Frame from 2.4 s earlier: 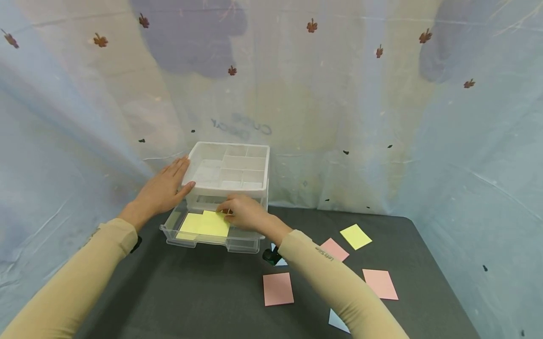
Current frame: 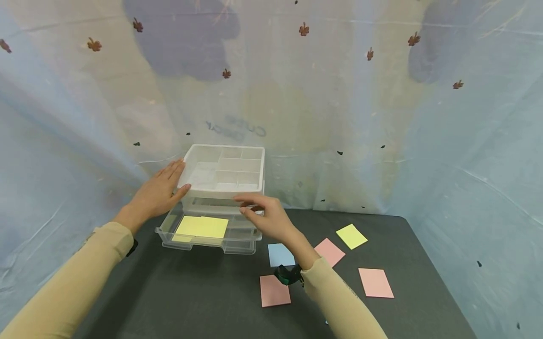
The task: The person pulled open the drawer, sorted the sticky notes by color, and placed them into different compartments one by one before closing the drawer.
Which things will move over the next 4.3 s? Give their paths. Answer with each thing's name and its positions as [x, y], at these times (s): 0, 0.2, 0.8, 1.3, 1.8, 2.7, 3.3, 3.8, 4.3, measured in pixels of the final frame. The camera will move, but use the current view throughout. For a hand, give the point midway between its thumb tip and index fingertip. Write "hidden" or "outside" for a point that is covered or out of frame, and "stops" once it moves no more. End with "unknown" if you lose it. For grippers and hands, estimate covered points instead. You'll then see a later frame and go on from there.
right hand: [233, 205] [241, 204] [280, 206] [307, 210] [333, 216] [358, 232] [353, 235] stops

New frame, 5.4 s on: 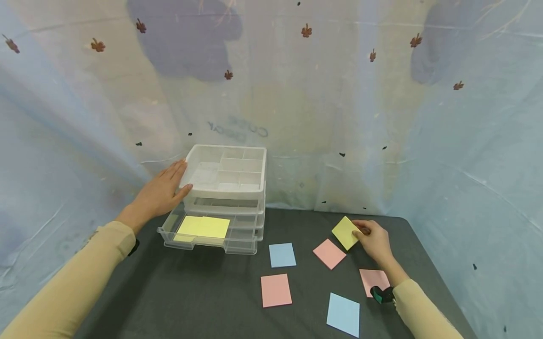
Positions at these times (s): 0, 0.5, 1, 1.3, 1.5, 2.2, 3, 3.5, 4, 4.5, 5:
yellow sticky note pad: [346, 233] [338, 225] [325, 219] [315, 216] [309, 214] [278, 210] [246, 214] [234, 220] [230, 225] [231, 232] [233, 231]
right hand: [352, 228] [344, 220] [332, 214] [321, 211] [315, 210] [283, 205] [251, 207] [237, 212] [231, 218] stops

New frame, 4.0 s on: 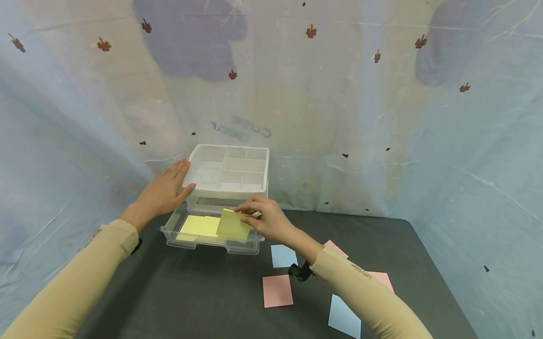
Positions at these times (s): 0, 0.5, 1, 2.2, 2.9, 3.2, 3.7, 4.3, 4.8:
yellow sticky note pad: [233, 225] [233, 232] [237, 230] [239, 229] [242, 228] [249, 230] stops
right hand: [233, 217] [230, 223] [232, 221] [235, 220] [235, 218] [233, 220] [232, 219] [222, 231] [203, 255]

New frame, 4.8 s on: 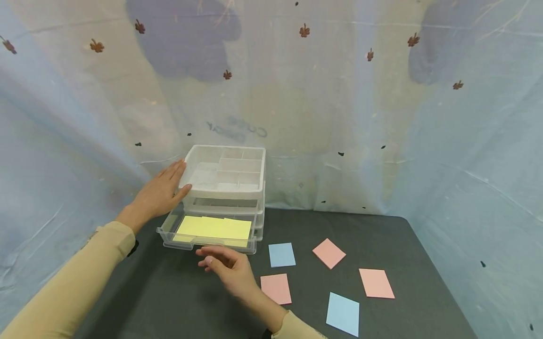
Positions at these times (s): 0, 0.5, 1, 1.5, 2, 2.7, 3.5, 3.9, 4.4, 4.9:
clear plastic drawer: [210, 234] [210, 234] [210, 234] [211, 234] [211, 230] [217, 218] [221, 207] [223, 204] stops
right hand: [199, 255] [200, 253] [201, 247] [199, 246] [201, 240] [207, 223] [213, 211] [215, 207] [214, 204] [213, 210]

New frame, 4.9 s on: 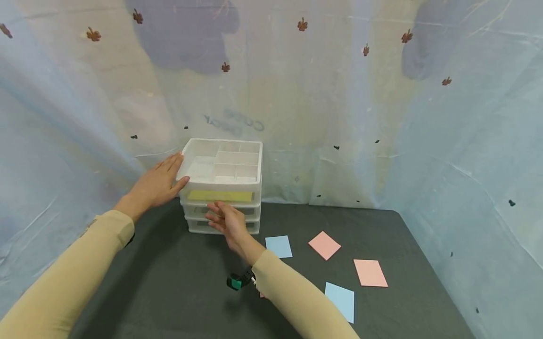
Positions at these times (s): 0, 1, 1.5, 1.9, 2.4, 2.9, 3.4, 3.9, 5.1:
clear plastic drawer: [222, 214] [222, 213] [222, 212] [221, 212] [221, 216] [219, 220] [216, 225] [213, 232] [212, 237]
right hand: [211, 203] [216, 214] [216, 214] [216, 214] [215, 219] [213, 226] [209, 233] [206, 243] [204, 257]

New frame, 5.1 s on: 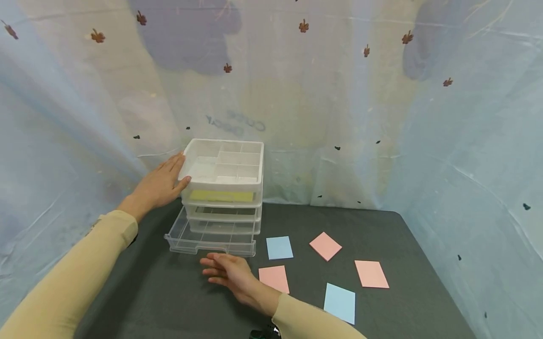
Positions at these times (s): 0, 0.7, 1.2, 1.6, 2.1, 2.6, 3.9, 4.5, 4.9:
pink sticky note pad: [274, 280] [274, 280] [274, 280] [274, 280] [274, 280] [280, 284] [285, 284] [284, 285] [286, 279]
right hand: [205, 256] [229, 270] [257, 269] [269, 268] [276, 274] [275, 280] [277, 275] [279, 272] [282, 265]

